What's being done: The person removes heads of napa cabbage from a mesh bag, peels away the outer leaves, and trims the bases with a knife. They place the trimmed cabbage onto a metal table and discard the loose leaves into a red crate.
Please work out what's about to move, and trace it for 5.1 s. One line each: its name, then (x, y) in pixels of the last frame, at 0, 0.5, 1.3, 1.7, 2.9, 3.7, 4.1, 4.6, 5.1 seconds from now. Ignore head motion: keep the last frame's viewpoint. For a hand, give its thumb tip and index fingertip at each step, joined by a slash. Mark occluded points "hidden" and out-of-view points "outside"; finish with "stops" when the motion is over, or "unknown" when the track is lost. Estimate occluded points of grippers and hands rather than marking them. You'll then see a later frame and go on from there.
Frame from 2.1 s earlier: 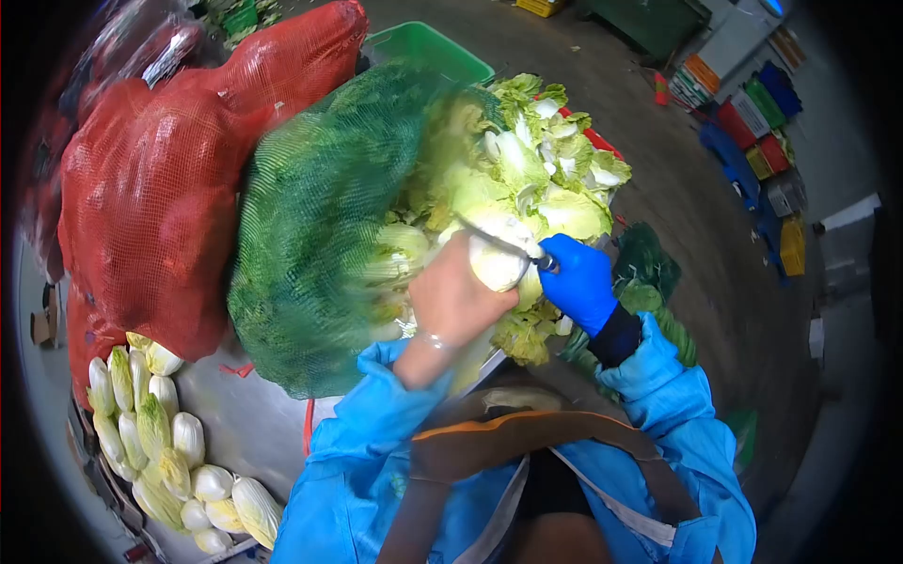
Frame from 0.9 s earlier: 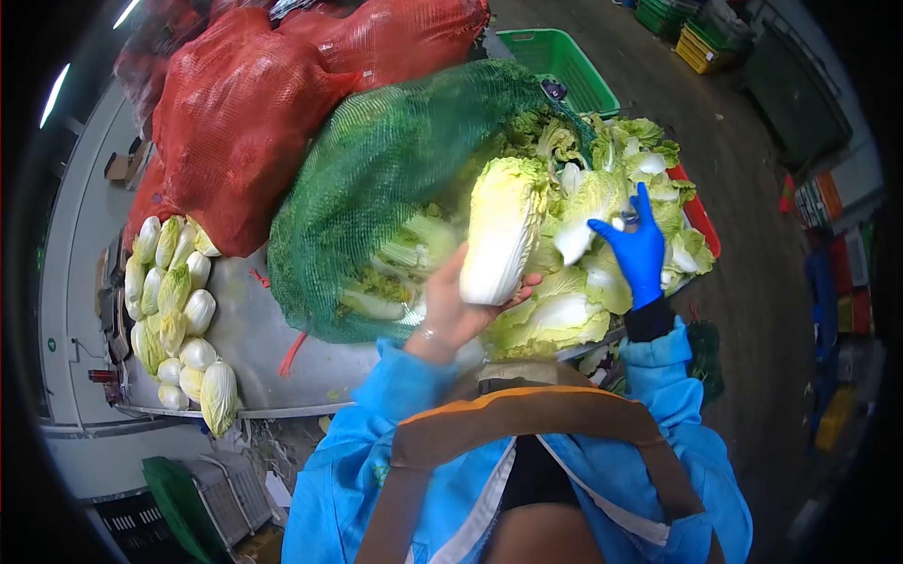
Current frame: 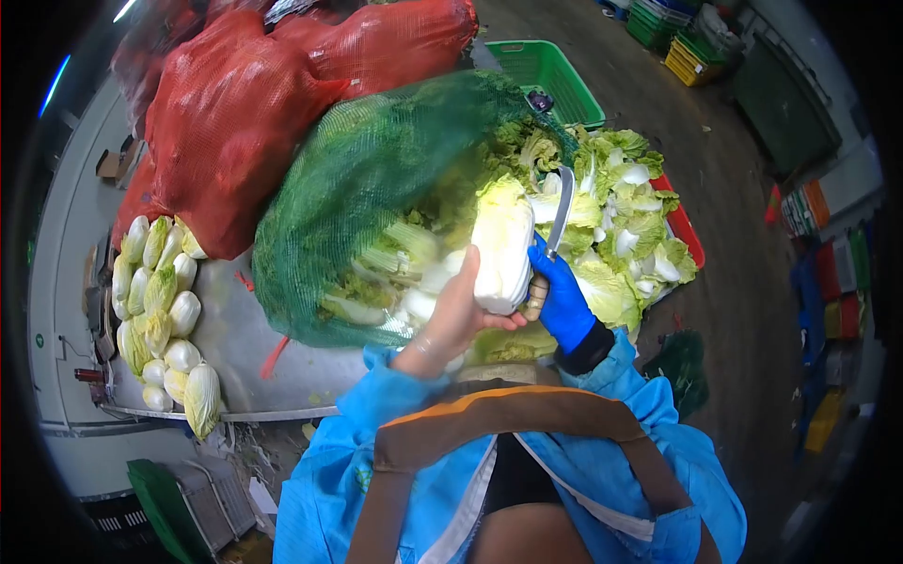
curved knife with wooden handle: (557, 226) (714, 261) hidden hidden (639, 227) (440, 225) (612, 230) (616, 267) (585, 274)
small pale napa cabbage: (502, 247) (677, 262) hidden hidden hidden hidden hidden hidden hidden
pale yellow-green napa cabbage: (402, 254) (402, 254) (402, 254) (402, 254) (402, 254) (413, 254) (497, 252) (541, 258) (525, 294)
bunch of loose cabbage leaves: (557, 307) (549, 287) (572, 279) (564, 215) (618, 228) (639, 244) stops
left hand: (473, 249)/(513, 260) (518, 312)/(504, 258) (576, 326)/(542, 292) (620, 253)/(608, 229) (662, 236)/(654, 219) (384, 238)/(368, 249) (502, 308)/(429, 281) (537, 281)/(529, 238) (539, 312)/(488, 275)
right hand: (532, 251)/(522, 233) (667, 277)/(701, 244) (637, 400)/(637, 406) (689, 321)/(685, 322) (631, 237)/(630, 239) (427, 249)/(427, 252) (577, 261)/(573, 233) (610, 274)/(609, 258) (594, 288)/(590, 278)

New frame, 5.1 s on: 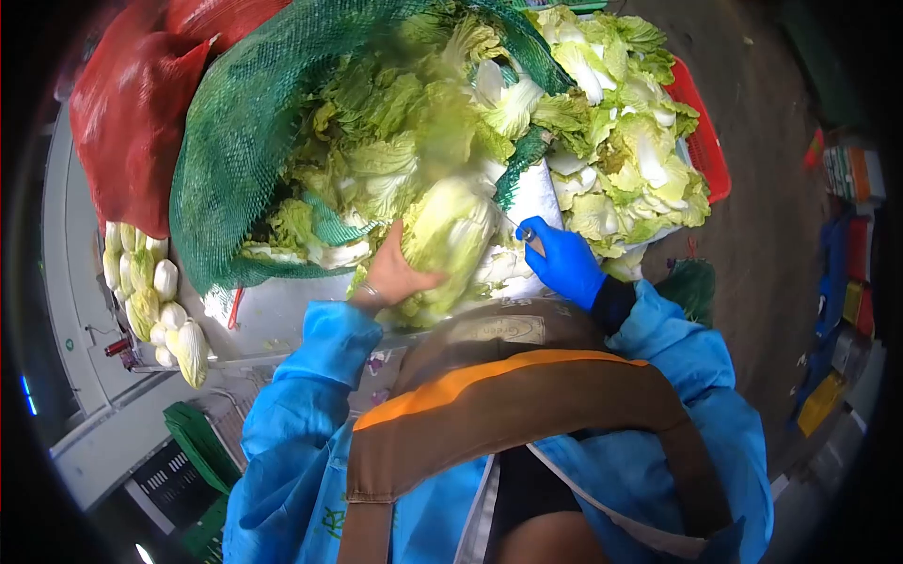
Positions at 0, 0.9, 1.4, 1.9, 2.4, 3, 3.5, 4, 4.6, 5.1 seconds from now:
curved knife with wooden handle: (518, 228) (504, 200) (465, 192) (556, 171) (540, 211) (513, 174) (474, 184) (510, 170) (587, 182) (531, 185)
pale yellow-green napa cabbage: (446, 243) (432, 238) (461, 273) (478, 240) (489, 251) (404, 249) (420, 204) (436, 198) (413, 195) (432, 204)
left hand: (447, 277)/(395, 222) (403, 273)/(411, 227) (448, 246)/(448, 212) (478, 210)/(482, 193) (473, 219)/(466, 186) (365, 270)/(394, 241) (403, 264)/(375, 214) (339, 181)/(354, 133) (392, 207)/(348, 129) (313, 173)/(326, 130)
right hand: (528, 250)/(526, 233) (515, 231)/(519, 217) (500, 227)/(523, 204) (550, 221)/(574, 198) (521, 215)/(531, 191) (496, 208)/(490, 198) (445, 250)/(456, 177) (501, 230)/(478, 195) (482, 241)/(507, 151) (502, 263)/(485, 187)

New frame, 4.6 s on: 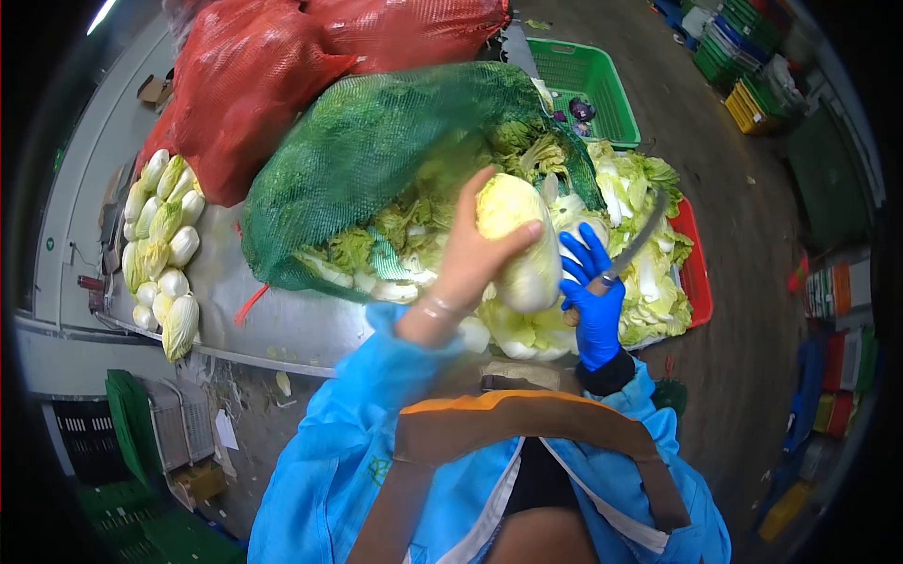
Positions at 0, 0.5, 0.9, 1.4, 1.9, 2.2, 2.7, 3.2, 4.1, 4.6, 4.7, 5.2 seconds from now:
curved knife with wooden handle: (628, 254) (586, 259) (591, 262) (648, 271) (701, 311) (693, 290) (690, 285) (635, 289) (643, 286) (651, 283) (657, 282) (622, 280)
pale yellow-green napa cabbage: (516, 243) (521, 256) (529, 268) (615, 249) (669, 298) (663, 279) (630, 272) (600, 286) (608, 270) (612, 264) (607, 269) (584, 300)
bunch of loose cabbage leaves: (522, 321) (522, 321) (522, 321) (509, 306) (617, 264) (649, 259) stops
left hand: (530, 234)/(495, 182) (489, 195)/(494, 175) (502, 224)/(498, 206) (455, 362)/(428, 287) (633, 307)/(627, 261) (637, 261)/(623, 249) (645, 255)/(613, 209) (585, 237)/(569, 200) (616, 256)/(601, 215) (561, 294)/(542, 261) (583, 243)/(550, 197) (572, 238)/(564, 219)
right hand: (563, 277)/(581, 231) (563, 302)/(549, 258) (575, 303)/(552, 266) (644, 285)/(609, 277) (693, 331)/(667, 322) (687, 310)/(660, 303) (656, 308)/(647, 272) (623, 309)/(600, 297) (643, 292)/(617, 277) (634, 303)/(614, 282) (637, 314)/(624, 277) (619, 315)/(585, 298)

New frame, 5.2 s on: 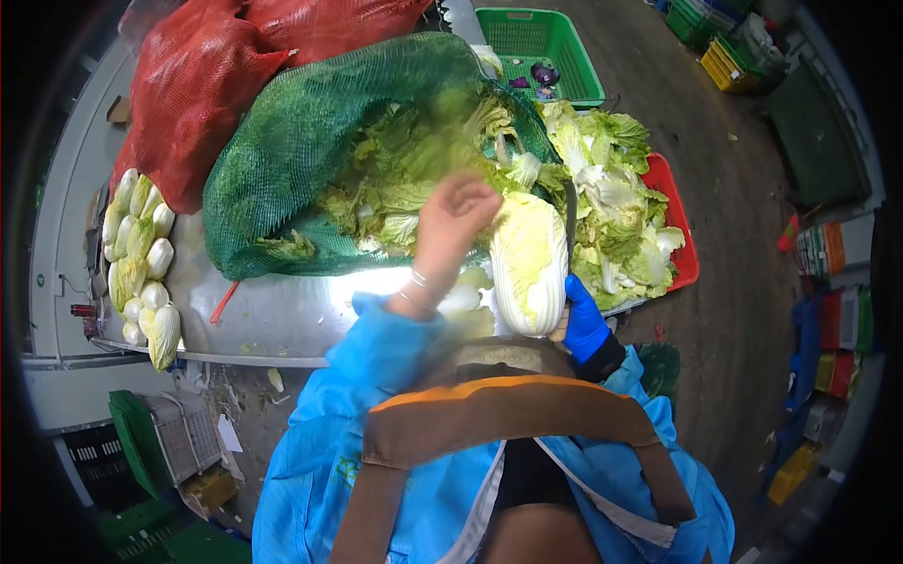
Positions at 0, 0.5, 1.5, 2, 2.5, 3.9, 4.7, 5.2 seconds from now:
curved knife with wooden handle: (570, 240) (567, 240) (619, 197) (462, 225) (360, 264) (444, 246) (502, 243) (502, 247)
pale yellow-green napa cabbage: (529, 264) (530, 275) (588, 188) (322, 266) (168, 303) hidden hidden hidden
green mesh bag: (319, 145) (319, 145) (319, 145) (319, 145) (319, 145) (333, 152) (360, 139) (379, 119)
few pale cabbage leaves: (466, 299) (466, 299) (512, 293) (418, 329) hidden (497, 287) hidden hidden
left hand: (495, 197)/(489, 179) (489, 221)/(485, 221) (516, 318)/(517, 265) (317, 290)/(325, 244) (154, 296)/(167, 289) (344, 226)/(354, 199) (339, 98)/(332, 96) (335, 107)/(329, 101)
right hand: (568, 277)/(533, 262) (568, 283)/(530, 266) (621, 211)/(577, 197) (449, 263)/(427, 258) (349, 277)/(347, 271) (424, 273)/(429, 245) (486, 249)/(486, 241) (489, 248)/(488, 242)

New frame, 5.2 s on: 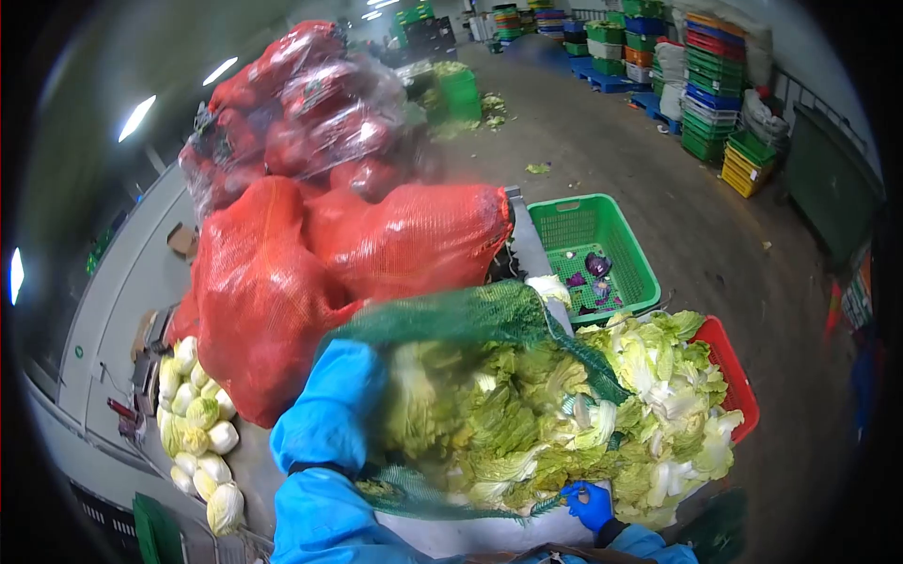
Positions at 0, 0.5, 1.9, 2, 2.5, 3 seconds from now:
curved knife with wooden handle: (580, 495) (579, 492) (627, 511) stops
large leafy green napa cabbage: (420, 402) (415, 458) (545, 537) (550, 542) (551, 536) (570, 532)
green mesh bag: (451, 352) (394, 390) stops
left hand: (415, 365)/(408, 354) (447, 401)/(440, 376) outside/(512, 527) outside/(512, 522) (551, 549)/(526, 498) (547, 555)/(541, 526)
right hand: (569, 498)/(568, 492) (566, 496)/(568, 489) (609, 526)/(607, 512) (610, 529)/(607, 515) (609, 522)/(615, 503) (623, 542)/(627, 528)

